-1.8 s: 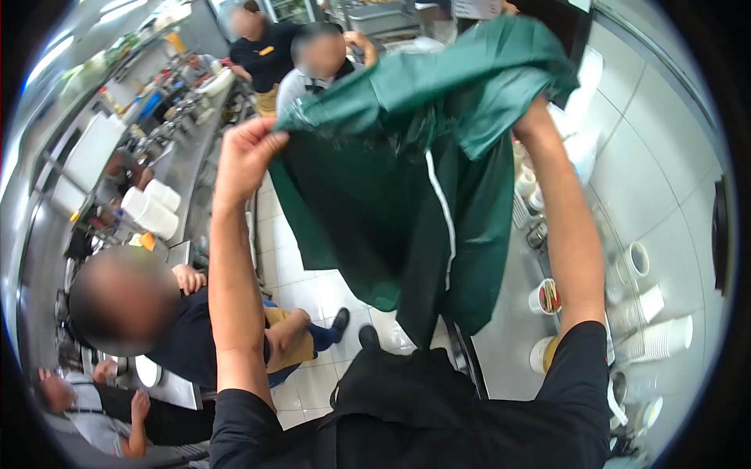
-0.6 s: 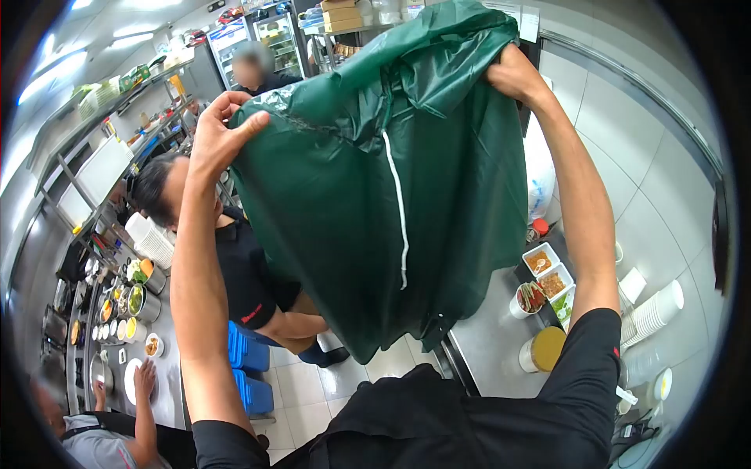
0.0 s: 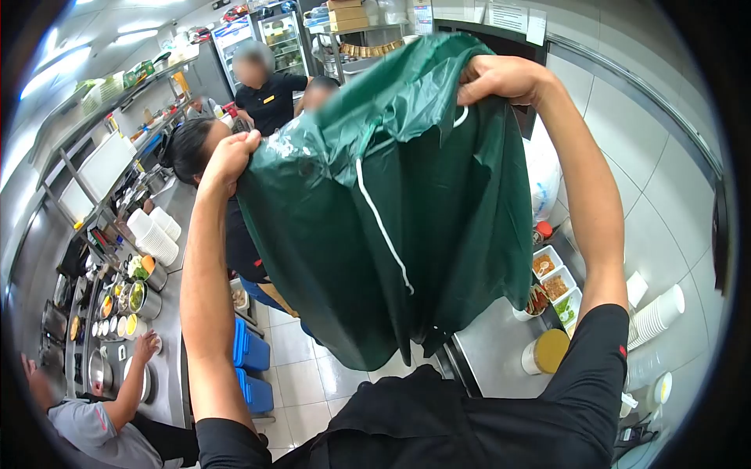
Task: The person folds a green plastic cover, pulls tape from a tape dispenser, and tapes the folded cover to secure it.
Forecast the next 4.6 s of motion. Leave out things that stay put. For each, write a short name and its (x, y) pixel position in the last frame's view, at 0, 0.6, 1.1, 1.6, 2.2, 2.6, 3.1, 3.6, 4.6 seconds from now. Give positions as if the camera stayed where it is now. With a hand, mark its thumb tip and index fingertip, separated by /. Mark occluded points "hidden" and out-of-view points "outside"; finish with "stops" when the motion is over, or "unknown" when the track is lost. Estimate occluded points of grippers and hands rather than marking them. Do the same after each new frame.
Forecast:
green plastic rain cover with drawstring: (393, 205) (353, 245) (334, 234) (338, 228) (380, 320) (365, 326) (344, 330) (350, 337) (342, 354)
left hand: (260, 127)/(266, 142) (235, 161)/(242, 177) (211, 142)/(219, 153) (242, 158)/(265, 137) (357, 326)/(374, 318) (346, 328)/(365, 318) (341, 331)/(359, 319) (341, 328)/(359, 313) (300, 355)/(318, 352)
right hand: (460, 101)/(449, 96) (421, 128)/(413, 123) (420, 122)/(416, 116) (399, 95)/(396, 87) (384, 257)/(390, 243) (352, 259)/(353, 239) (363, 300)/(344, 282) (372, 313)/(363, 278) (381, 317)/(386, 321)

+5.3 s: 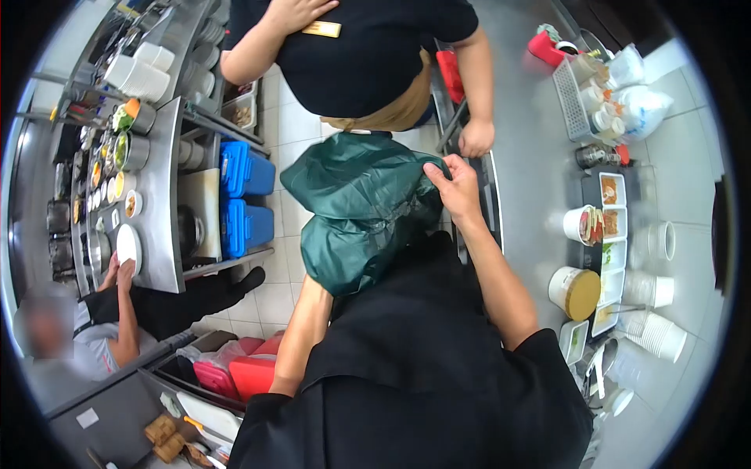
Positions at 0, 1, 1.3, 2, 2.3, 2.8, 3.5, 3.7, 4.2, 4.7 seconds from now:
green plastic rain cover with drawstring: (361, 209) (311, 225) (289, 222) (272, 231) (258, 241) (325, 219) (292, 214) (306, 204) (436, 166) (573, 130)
left hand: (360, 213)/(354, 203) (295, 218)/(303, 206) (268, 217)/(278, 204) (241, 209)/(252, 196) (234, 236)/(245, 219) (304, 208)/(305, 195) (254, 190)/(268, 175) (269, 171)/(286, 156) (354, 103)/(371, 100) (503, 46)/(507, 52)
right hand: (425, 163)/(432, 167) (371, 191)/(378, 132) (359, 189)/(353, 113) (310, 211)/(299, 152) (376, 130)/(341, 75) (387, 155)/(378, 154) (351, 158)/(353, 180) (374, 133)/(384, 158) (565, 205)/(558, 203) (686, 239)/(682, 213)

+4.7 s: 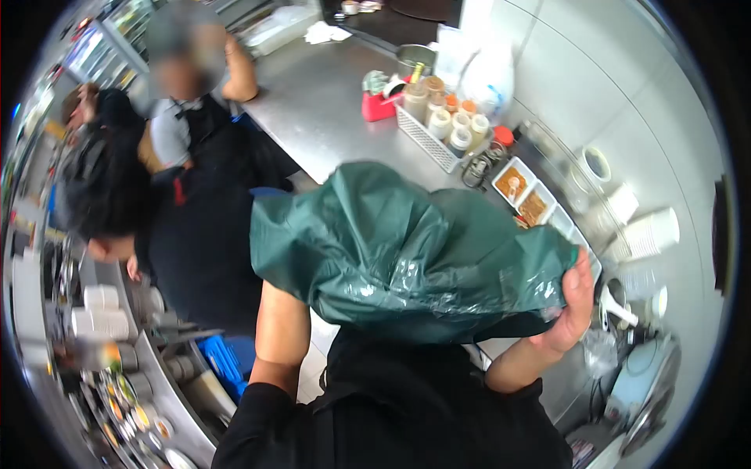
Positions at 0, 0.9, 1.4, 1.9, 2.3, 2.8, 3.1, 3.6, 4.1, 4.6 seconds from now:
green plastic rain cover with drawstring: (405, 260) (399, 192) (396, 179) (389, 176) (384, 180) stops
left hand: (321, 194)/(330, 189) (360, 149)/(360, 151) (399, 169)/(398, 151) (360, 205)/(352, 206) (382, 222)/(367, 212) (374, 232)/(364, 216) (375, 230)/(365, 216) (380, 225)/(371, 214) stops
right hand: (574, 273)/(561, 241) (425, 206)/(425, 203) (403, 214)/(408, 215) (407, 215)/(403, 216) (392, 217)/(394, 217) (391, 199)/(393, 204) (385, 214)/(383, 205) (392, 204)/(387, 193) (395, 203)/(401, 205) (398, 200)/(402, 202)

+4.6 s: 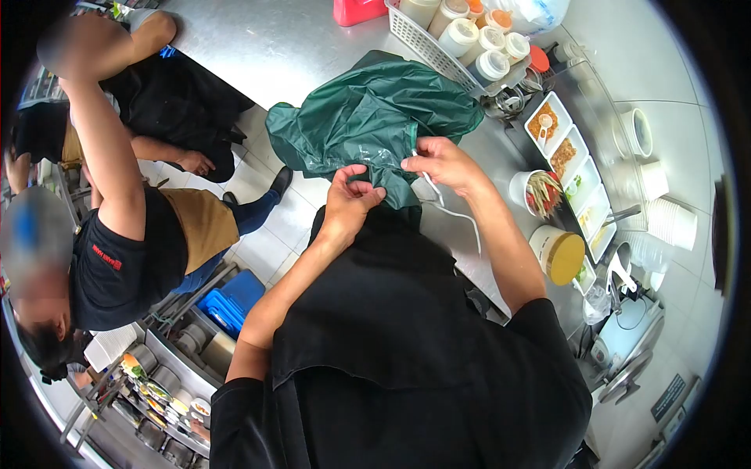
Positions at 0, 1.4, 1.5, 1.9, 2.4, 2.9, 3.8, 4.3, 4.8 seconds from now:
green plastic rain cover with drawstring: (372, 125) (379, 129) (378, 127) (377, 94) (352, 95) (366, 83) stops
left hand: (381, 188)/(363, 167) (309, 126)/(286, 125) (304, 125)/(291, 132) (319, 24)/(302, 31) (345, 36)/(330, 30) (380, 87)/(386, 79) (376, 111)/(386, 85) (378, 104)/(387, 86) (378, 104)/(387, 85)
right hand: (402, 160)/(407, 161) (413, 155)/(407, 141) (409, 155)/(403, 138) (435, 126)/(428, 100) (395, 97)/(397, 88) (395, 100)/(398, 96) (397, 102)/(407, 108) (395, 107)/(407, 110) (391, 109)/(410, 106)

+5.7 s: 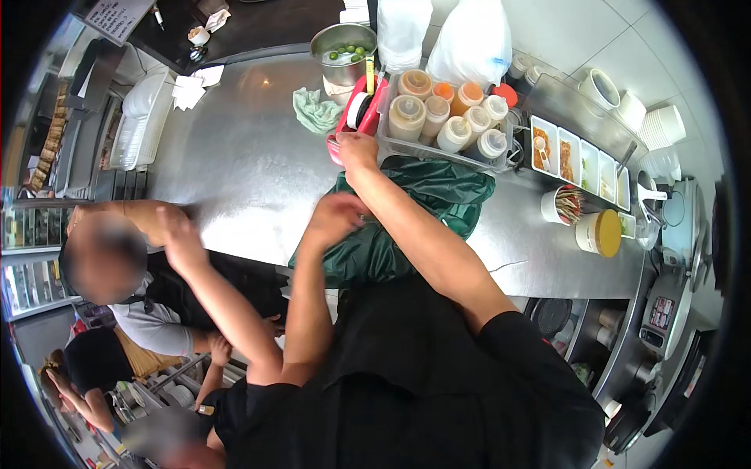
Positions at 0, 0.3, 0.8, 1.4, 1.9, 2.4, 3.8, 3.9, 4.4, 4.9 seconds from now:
strip of clear tape: hidden hidden (333, 150) (331, 160) (389, 195) (420, 228) (417, 229) (416, 229) (418, 231) hidden
left hand: (357, 210)/(364, 200) (312, 143)/(330, 143) (318, 127)/(328, 146) (338, 147)/(334, 149) (379, 178)/(378, 165) (423, 213)/(420, 204) (411, 215)/(409, 208) (410, 214)/(408, 206) (417, 224)/(404, 205) (404, 215)/(404, 203)
right hand: (335, 129)/(337, 134) (332, 137)/(327, 144) (331, 148)/(329, 156) (324, 163)/(325, 167) (397, 204)/(394, 206) (423, 237)/(425, 238) (421, 229)/(426, 239) (421, 232)/(430, 239) (422, 234)/(441, 237) (421, 242)/(439, 242)

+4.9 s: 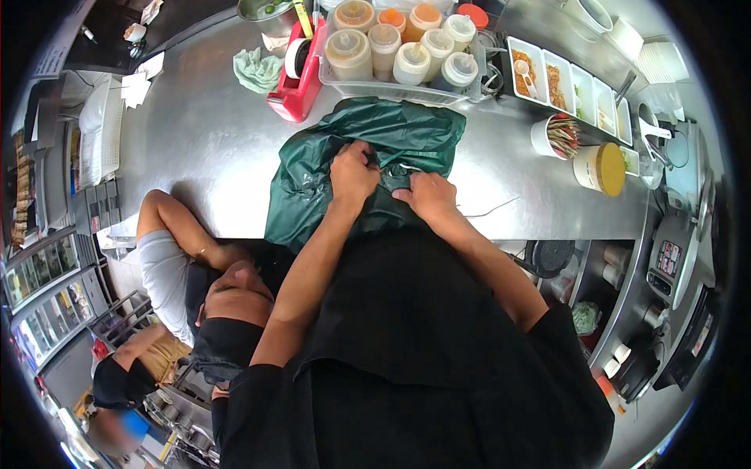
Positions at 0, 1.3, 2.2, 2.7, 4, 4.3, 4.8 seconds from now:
green plastic rain cover with drawstring: (364, 166) (368, 165) (375, 168) (382, 164) (441, 191) (394, 184) (400, 172)
left hand: (370, 162)/(367, 149) (384, 164)/(368, 152) (398, 211)/(382, 195) (390, 216)/(378, 195) (399, 234)/(394, 210) (347, 224)/(362, 210) (363, 245)/(361, 221)
right hand: (393, 191)/(415, 188) (413, 168)/(422, 162) (422, 181)/(427, 184) (435, 191)/(428, 175) (371, 255)/(362, 219) (379, 244)/(378, 206) (404, 243)/(398, 210)

